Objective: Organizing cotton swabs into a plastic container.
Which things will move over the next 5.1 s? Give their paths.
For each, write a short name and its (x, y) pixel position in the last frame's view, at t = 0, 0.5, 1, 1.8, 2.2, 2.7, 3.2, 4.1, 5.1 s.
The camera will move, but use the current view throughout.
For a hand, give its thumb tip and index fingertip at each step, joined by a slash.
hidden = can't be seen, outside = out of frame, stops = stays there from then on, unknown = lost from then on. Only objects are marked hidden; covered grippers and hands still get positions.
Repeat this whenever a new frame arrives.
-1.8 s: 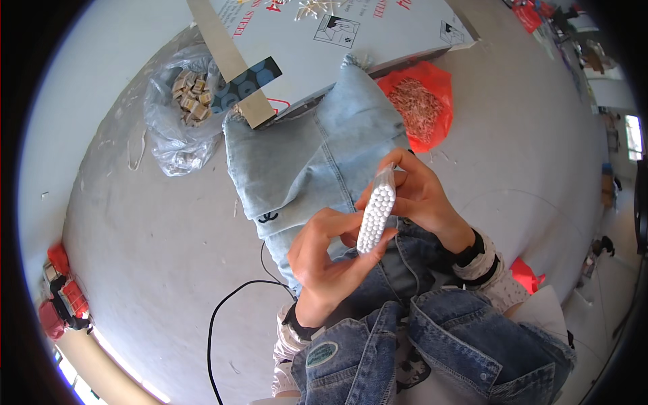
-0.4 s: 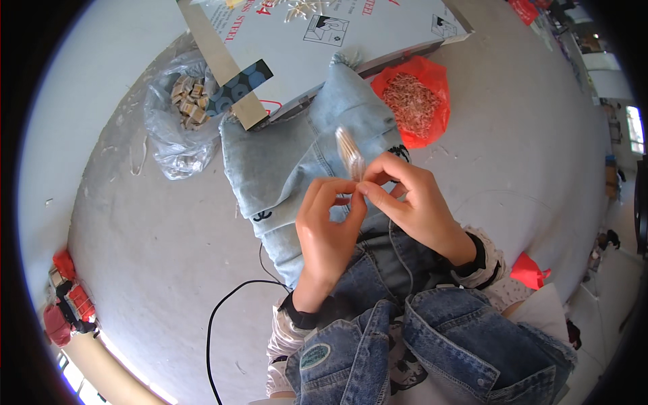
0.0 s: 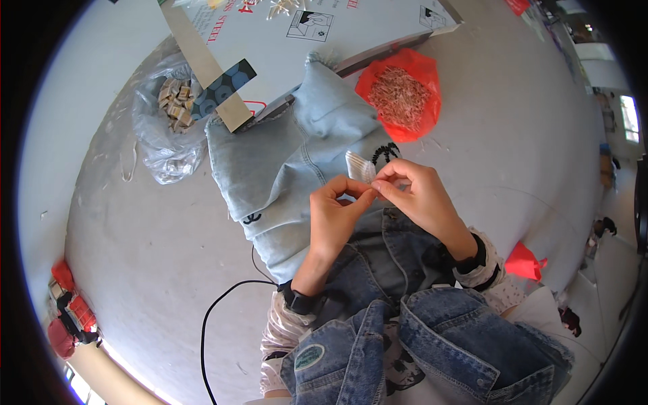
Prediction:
small clear bag of cotton swabs: (360, 169) (362, 171) (368, 176) (365, 166) (365, 173) (374, 194) (368, 182) (348, 185) (337, 174)
left hand: (370, 191)/(368, 191) (370, 190)/(371, 190) (360, 186)/(360, 187) (351, 201)/(309, 183) (355, 206)/(311, 198) (376, 230)/(320, 232) (350, 215)/(311, 212) (327, 206)/(292, 195) (296, 151)/(319, 147)
right hand: (377, 184)/(380, 181) (378, 185)/(383, 181) (383, 178)/(389, 176) (406, 161)/(401, 159) (407, 170)/(413, 159) (401, 183)/(401, 166) (402, 192)/(406, 174) (384, 212)/(387, 196) (388, 190)/(393, 179)

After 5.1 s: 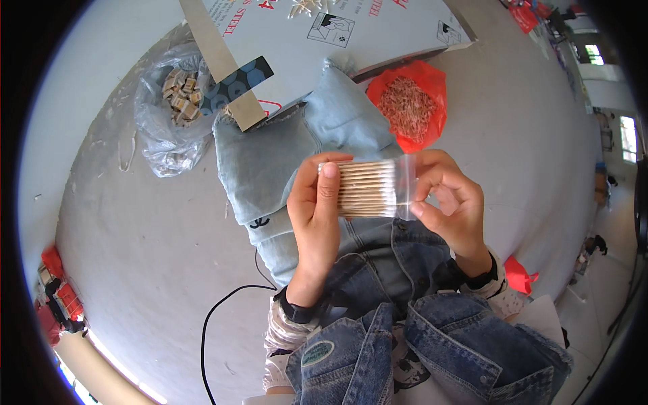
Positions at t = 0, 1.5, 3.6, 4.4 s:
small clear bag of cotton swabs: (364, 187) (276, 147) (310, 184) (429, 306)
single wooden cotton swab: hidden hidden (430, 112) (438, 224)
left hand: (326, 161)/(346, 157) (235, 144)/(256, 140) (249, 173)/(278, 164) (418, 270)/(425, 259)
right hand: (412, 207)/(418, 197) (336, 19)/(338, 16) (453, 91)/(452, 76) (458, 202)/(445, 180)

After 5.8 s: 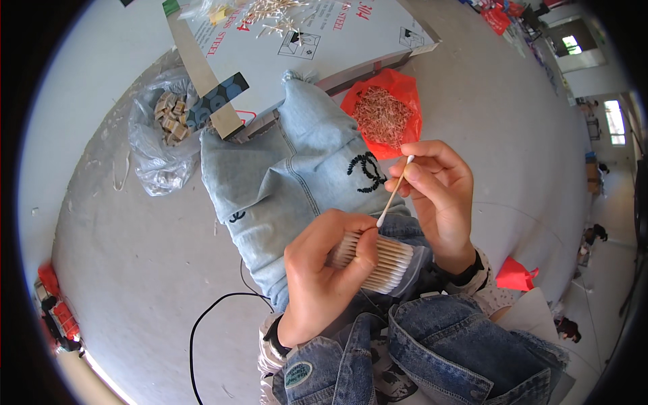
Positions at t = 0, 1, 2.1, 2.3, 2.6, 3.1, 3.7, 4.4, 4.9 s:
small clear bag of cotton swabs: (379, 261) (371, 253) (376, 260) (373, 257) (371, 261) (371, 258) (366, 263) (364, 252) (366, 267)
single wooden cotton swab: (395, 191) (390, 191) (404, 200) (397, 210) (393, 200) (394, 196) (388, 194) (386, 201) (372, 199)
left hand: (368, 234)/(365, 227) (354, 229)/(353, 223) (365, 228)/(358, 224) (358, 228)/(354, 223) (352, 231)/(351, 226) (355, 225)/(353, 220) (348, 230)/(349, 226) (346, 220)/(342, 217) (349, 234)/(349, 228)
right hand: (414, 167)/(406, 147) (411, 174)/(412, 150) (430, 184)/(435, 167) (424, 199)/(434, 187) (418, 186)/(424, 165) (419, 179)/(424, 160) (412, 172)/(409, 150) (414, 188)/(423, 176) (391, 173)/(380, 158)

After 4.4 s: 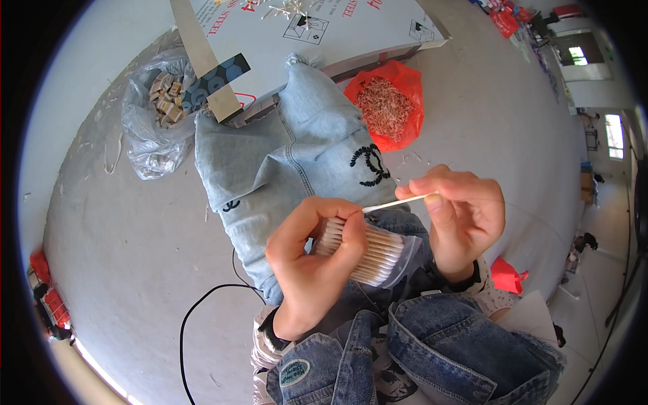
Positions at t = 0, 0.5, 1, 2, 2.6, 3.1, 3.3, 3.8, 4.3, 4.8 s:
small clear bag of cotton swabs: (371, 252) (373, 270) (371, 266) (374, 261) (325, 221) (329, 215) (326, 211) stops
single wooden cotton swab: (400, 201) (382, 197) (389, 187) (378, 192) (425, 215) (407, 217) (402, 215) (375, 227) (350, 230) hidden
left hand: (353, 218)/(349, 214) (357, 233)/(357, 227) (364, 223)/(360, 219) (375, 223)/(367, 209) (265, 184)/(298, 172) (292, 187)/(291, 174) (291, 187)/(289, 175) (292, 183)/(289, 174) (278, 185)/(291, 176) (288, 189)/(285, 173)
right hand: (431, 190)/(441, 179) (404, 171)/(393, 153) (403, 163)/(392, 149) (391, 172)/(374, 160) (457, 209)/(474, 195) (436, 200)/(445, 187) (432, 204)/(442, 190) (389, 229)/(417, 220) (370, 238)/(392, 224) (355, 239)/(372, 227)

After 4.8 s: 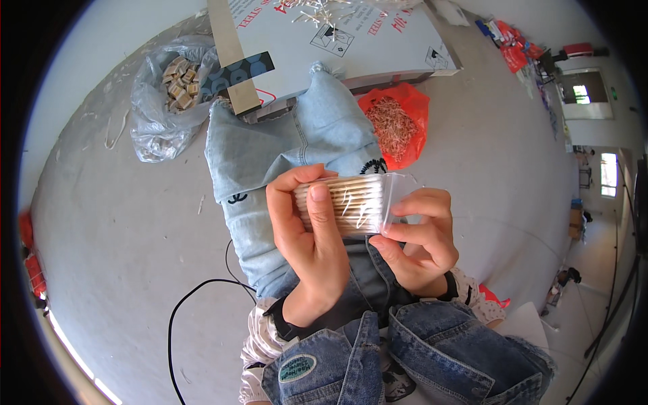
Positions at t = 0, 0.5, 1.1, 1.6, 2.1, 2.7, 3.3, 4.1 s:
small clear bag of cotton swabs: (350, 206) (353, 215) (355, 227) (369, 230) (371, 229) (360, 226) (371, 244) (401, 226)
left hand: (317, 184)/(314, 169) (365, 238)/(358, 194) (359, 235)/(354, 219) (361, 235)/(362, 222) (336, 239)/(328, 230) (395, 264)/(353, 173) (410, 252)/(391, 176) (405, 261)/(420, 210)
right hand: (369, 240)/(389, 230) (385, 219)/(391, 209) (383, 224)/(387, 215) (393, 225)/(397, 220) (404, 219)/(409, 212) (389, 207)/(386, 191) (372, 221)/(362, 201) (400, 196)/(400, 177)

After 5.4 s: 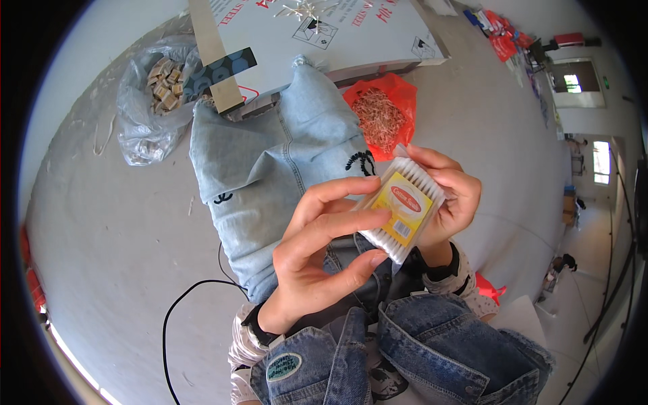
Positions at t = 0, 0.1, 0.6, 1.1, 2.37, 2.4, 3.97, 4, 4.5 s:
small clear bag of cotton swabs: (401, 207) (398, 206) (396, 203) (384, 213) (328, 181) (318, 178) hidden hidden hidden
left hand: (381, 258)/(385, 215) (381, 258)/(384, 214) (378, 255)/(379, 208) (394, 255)/(379, 203) (326, 192)/(306, 170) (309, 185)/(295, 168) (247, 255)/(245, 246) (256, 243)/(254, 231) (299, 151)/(288, 143)
right hand: (411, 182)/(433, 170) (408, 181)/(430, 168) (410, 181)/(433, 168) (366, 196)/(384, 176) (354, 190)/(354, 175) (353, 187)/(354, 172) (329, 241)/(327, 229) (331, 240)/(328, 229) (346, 146)/(344, 134)

